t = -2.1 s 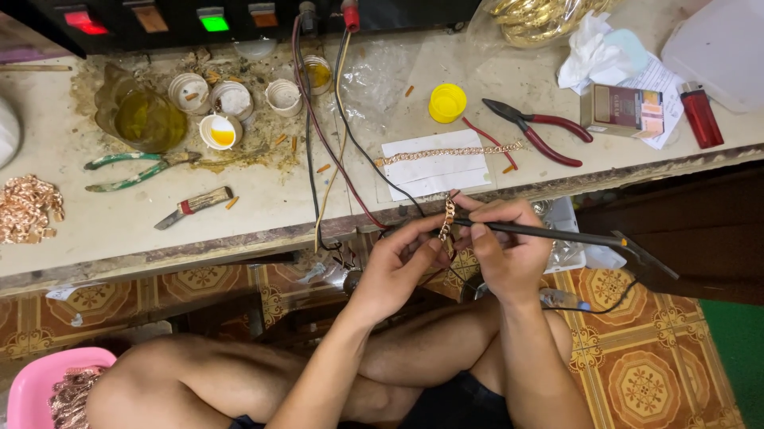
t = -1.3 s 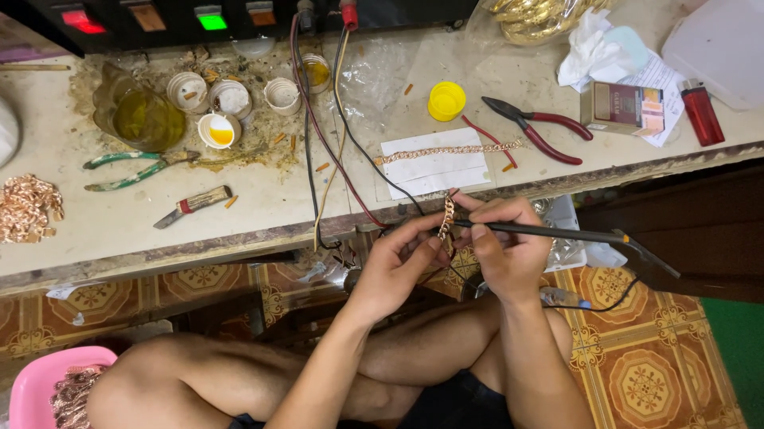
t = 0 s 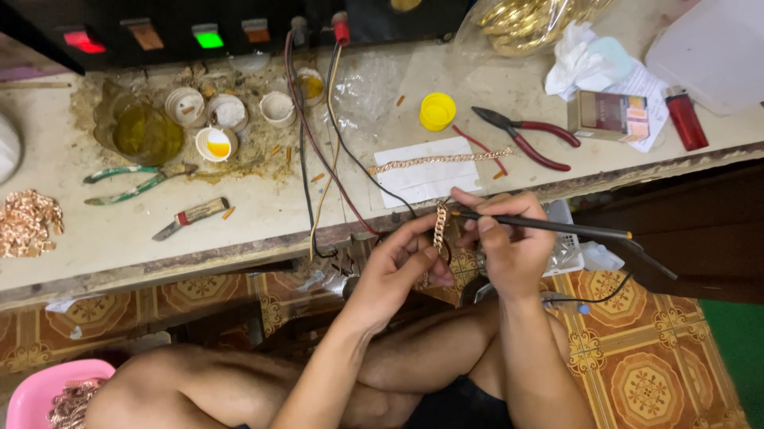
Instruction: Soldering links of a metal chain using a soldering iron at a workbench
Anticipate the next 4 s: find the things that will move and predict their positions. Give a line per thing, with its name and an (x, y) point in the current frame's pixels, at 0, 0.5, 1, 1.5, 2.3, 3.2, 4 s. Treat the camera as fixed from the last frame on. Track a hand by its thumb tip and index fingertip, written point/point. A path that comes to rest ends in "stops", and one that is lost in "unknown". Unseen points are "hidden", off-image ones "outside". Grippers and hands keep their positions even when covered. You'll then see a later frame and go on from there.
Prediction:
left hand: (431, 252)/(439, 217) (439, 250)/(445, 211) (428, 248)/(438, 211) (429, 247)/(440, 212) (429, 247)/(440, 211) (432, 241)/(444, 202) (430, 248)/(442, 211)

